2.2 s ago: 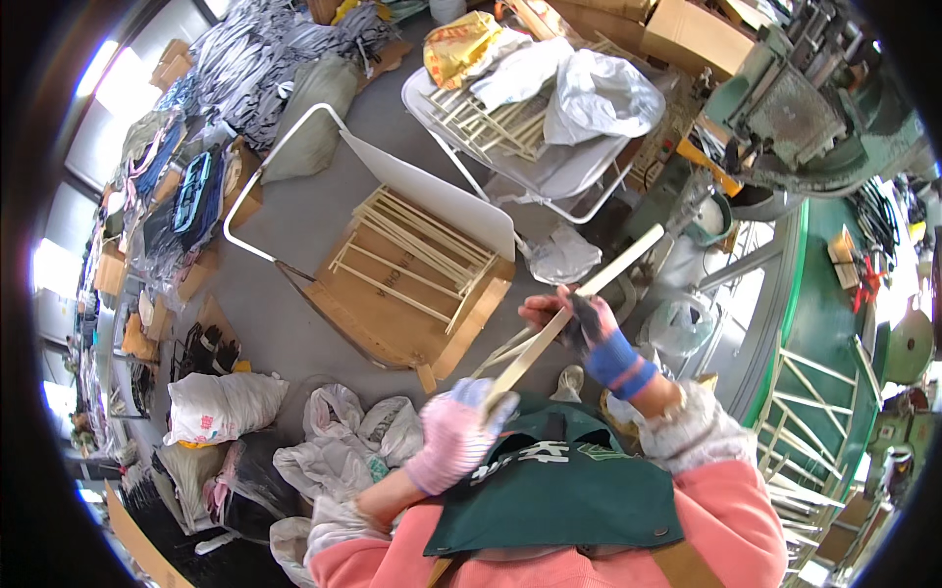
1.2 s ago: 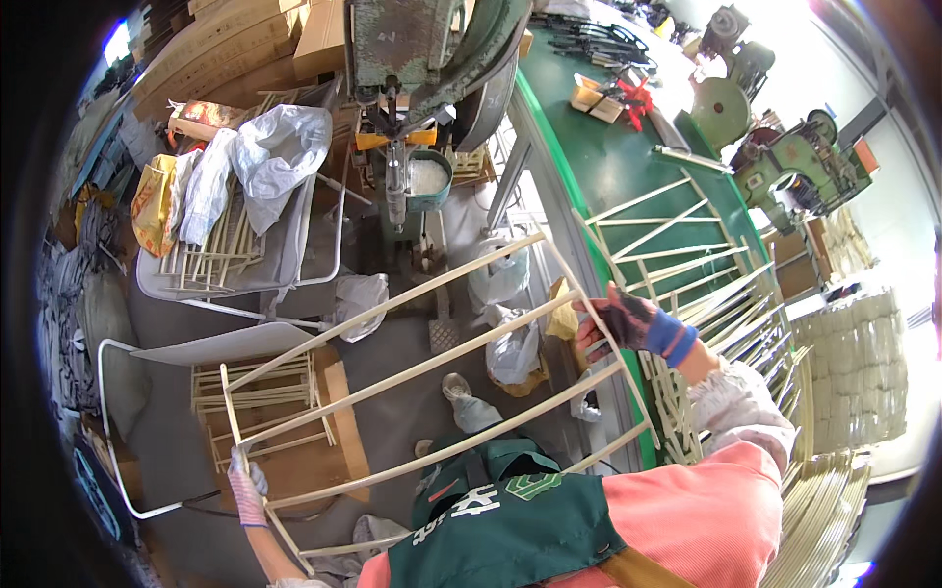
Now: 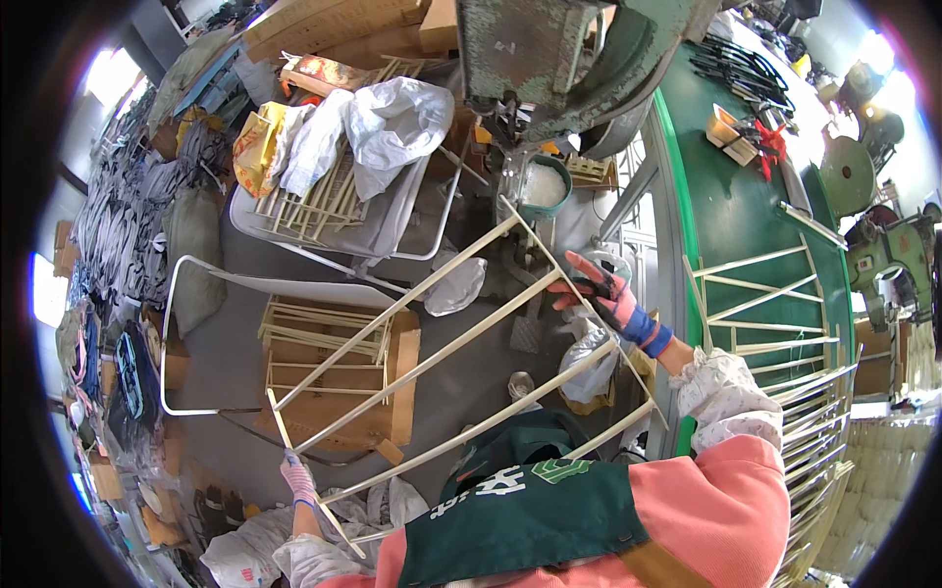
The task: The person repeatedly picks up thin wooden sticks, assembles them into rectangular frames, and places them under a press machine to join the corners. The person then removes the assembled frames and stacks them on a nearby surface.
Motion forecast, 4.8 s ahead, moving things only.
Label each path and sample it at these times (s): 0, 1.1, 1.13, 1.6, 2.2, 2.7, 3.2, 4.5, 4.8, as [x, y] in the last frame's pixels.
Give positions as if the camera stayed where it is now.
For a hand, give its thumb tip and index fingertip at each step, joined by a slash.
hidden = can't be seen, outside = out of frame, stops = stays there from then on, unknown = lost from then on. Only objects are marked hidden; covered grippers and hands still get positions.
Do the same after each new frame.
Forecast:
cream folding ladder-like stick frame: [449, 376] [395, 393] [394, 389] [296, 350] [312, 369] [317, 383] [320, 380] [311, 363] [311, 363]
left hand: [286, 451]/[299, 460] [388, 457]/[394, 459] [391, 451]/[397, 455] [425, 382]/[387, 355] [370, 368]/[368, 369] [347, 382]/[344, 382] [337, 385]/[337, 400] [377, 377]/[369, 370] [423, 374]/[426, 365]
right hand: [585, 301]/[570, 258] [480, 338]/[478, 329] [478, 340]/[478, 334] [468, 413]/[475, 384] [452, 395]/[455, 396] [401, 411]/[401, 418] [392, 404]/[399, 410] [422, 382]/[428, 374] [631, 334]/[642, 330]

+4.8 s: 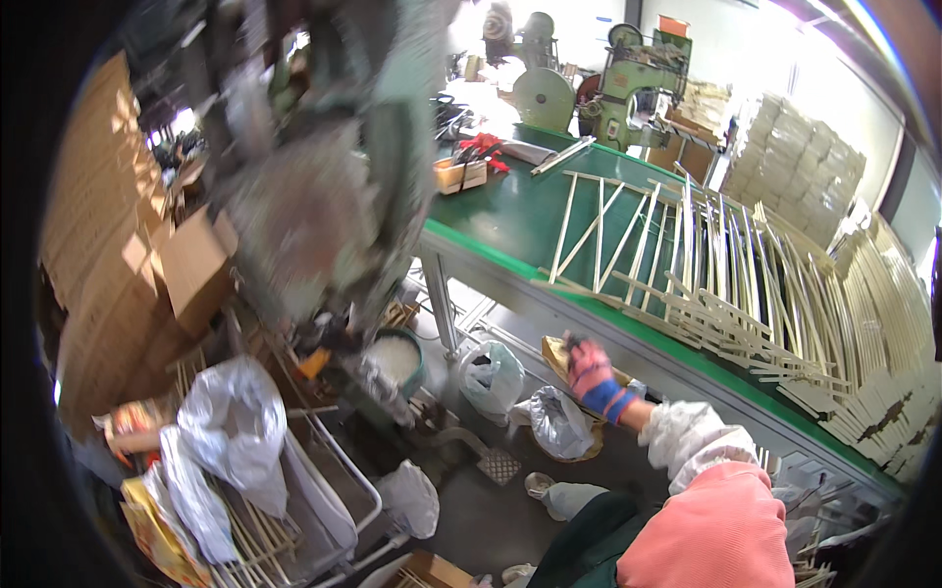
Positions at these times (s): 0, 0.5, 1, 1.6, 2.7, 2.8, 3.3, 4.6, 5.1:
cream two-part folding stick frame: [601, 232] [601, 232] [607, 211] [664, 173] [696, 302] [696, 313] [558, 405] [468, 460] [460, 442]
left hand: [495, 574]/[485, 567] [538, 428]/[535, 425] [542, 215]/[571, 224] [597, 228]/[589, 224] [722, 283]/[675, 234] [719, 300]/[668, 248] [516, 400]/[525, 400] [392, 386]/[400, 393] [384, 376]/[394, 383]
right hand: [567, 367]/[569, 356] [562, 290]/[567, 287] [597, 251]/[597, 245] [708, 189]/[708, 179] [861, 216]/[845, 190] [850, 228]/[835, 196] [568, 362]/[576, 377] [504, 426]/[478, 439] [420, 361]/[406, 363]

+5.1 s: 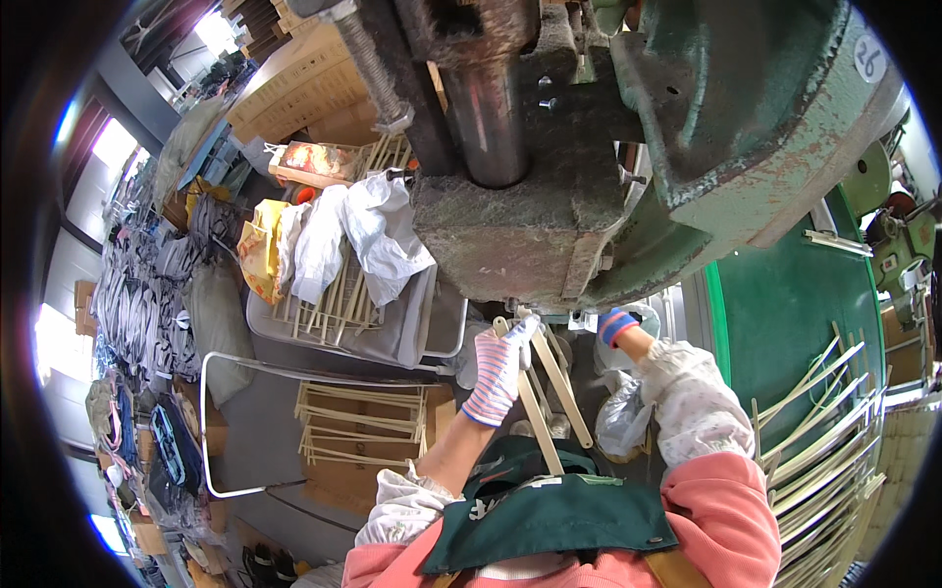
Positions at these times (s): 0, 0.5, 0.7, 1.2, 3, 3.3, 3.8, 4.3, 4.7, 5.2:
cream two-part folding stick frame: [540, 390] [542, 392] [546, 390] [510, 392] [548, 389] [529, 380] [519, 369] [519, 350] [523, 341] [531, 359]
left hand: [531, 318]/[535, 328] [530, 316]/[533, 330] [530, 323]/[535, 333] [438, 339]/[453, 343] [500, 432]/[506, 431] [452, 398]/[457, 394] [496, 362]/[498, 377] [516, 332]/[522, 350] [517, 323]/[518, 346] [518, 322]/[512, 346]
right hand: [579, 306]/[570, 296] [567, 301]/[555, 288] [565, 304]/[552, 290] [544, 305]/[535, 290] [531, 472]/[530, 440] [506, 432]/[496, 419] [556, 369]/[552, 323] [570, 351]/[546, 318] [570, 348]/[551, 317] [569, 363]/[545, 320]

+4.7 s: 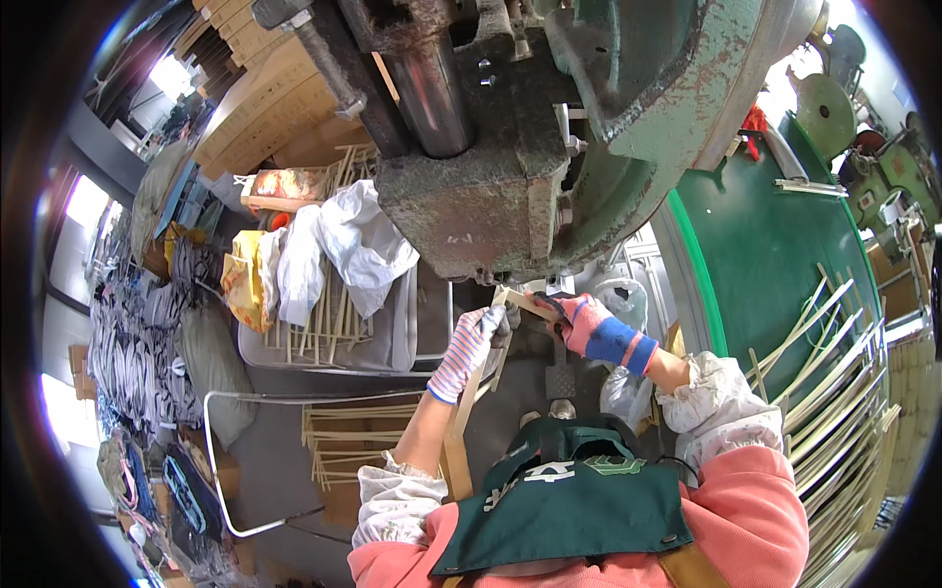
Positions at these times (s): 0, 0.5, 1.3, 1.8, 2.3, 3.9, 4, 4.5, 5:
cream two-part folding stick frame: [509, 323] [520, 340] [500, 331] [507, 326] [510, 329] [523, 488] [519, 460] [511, 419] [525, 343]
left hand: [501, 307]/[505, 329] [501, 305]/[499, 329] [502, 303]/[498, 322] [464, 346]/[472, 357] [459, 336]/[460, 352] [412, 507]/[408, 503] [444, 529]/[441, 524] [523, 423]/[532, 424] [522, 297]/[515, 323]
right hand: [556, 324]/[532, 297] [558, 338]/[528, 300] [558, 342]/[521, 288] [555, 337]/[544, 314] [568, 334]/[565, 338] [676, 408]/[668, 379] [634, 438]/[620, 412] [589, 380]/[582, 369] [573, 344]/[563, 326]

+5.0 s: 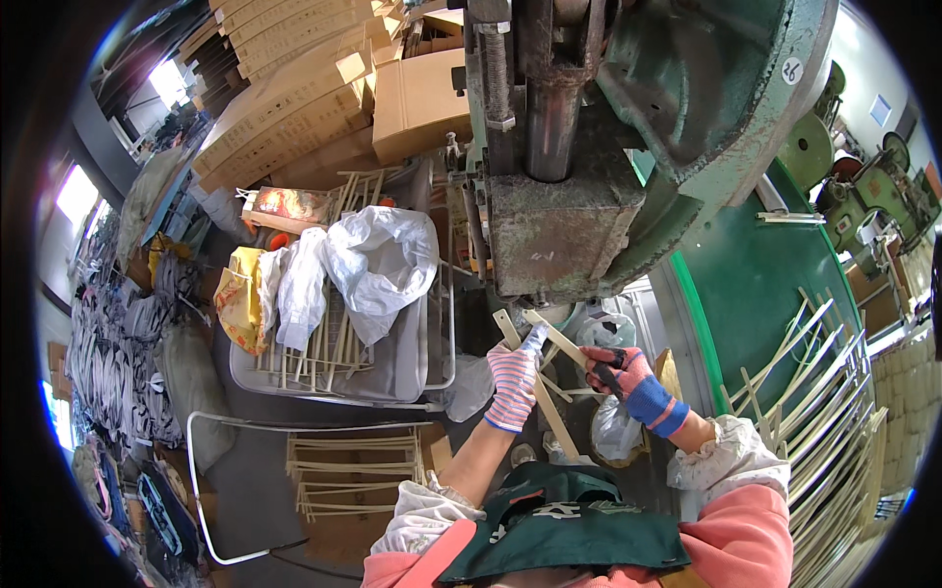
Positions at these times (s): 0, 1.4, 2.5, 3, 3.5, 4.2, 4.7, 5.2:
cream two-part folding stick frame: [545, 367] [545, 384] [541, 369] [535, 360] [534, 351] [530, 352] [507, 414] [542, 501]
left hand: [540, 325]/[533, 349] [528, 378]/[527, 363] [525, 336]/[529, 325] [525, 337]/[529, 326] [481, 392]/[488, 407] [475, 385]/[481, 398] [418, 450]/[393, 431] [489, 585]/[473, 572]
right hand: [592, 366]/[580, 351] [549, 326]/[541, 317] [539, 334]/[530, 339] [548, 329]/[536, 320] [592, 363]/[589, 362] [596, 350]/[594, 352] [605, 426]/[611, 403] [663, 457]/[670, 448]

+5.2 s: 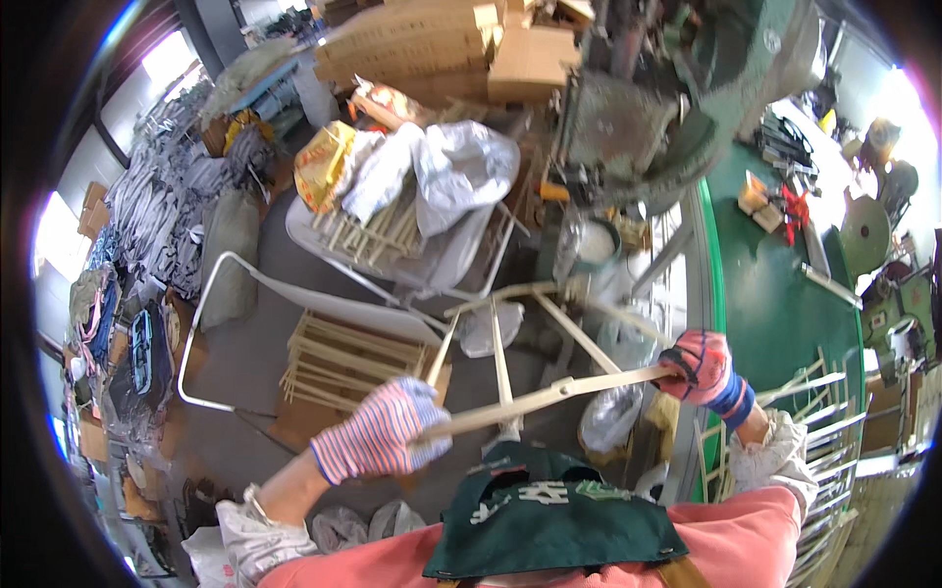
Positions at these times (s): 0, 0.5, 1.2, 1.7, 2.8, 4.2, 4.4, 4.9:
cream two-part folding stick frame: [537, 360] [592, 394] [638, 460] [618, 410] [519, 401] [478, 357] [427, 374] [407, 317]
left hand: [447, 440]/[439, 419] [595, 475]/[586, 454] [491, 387]/[488, 395] [385, 303]/[392, 319] [336, 302]/[334, 327] [351, 383]/[348, 390] [368, 378]/[399, 379] [340, 414]/[352, 418]
right hand: [656, 375]/[666, 359] [647, 320]/[626, 324] [797, 517]/[780, 497] [795, 435]/[756, 427] [662, 399]/[659, 407] [535, 322]/[533, 287] [444, 322]/[450, 301] [511, 203]/[510, 196]

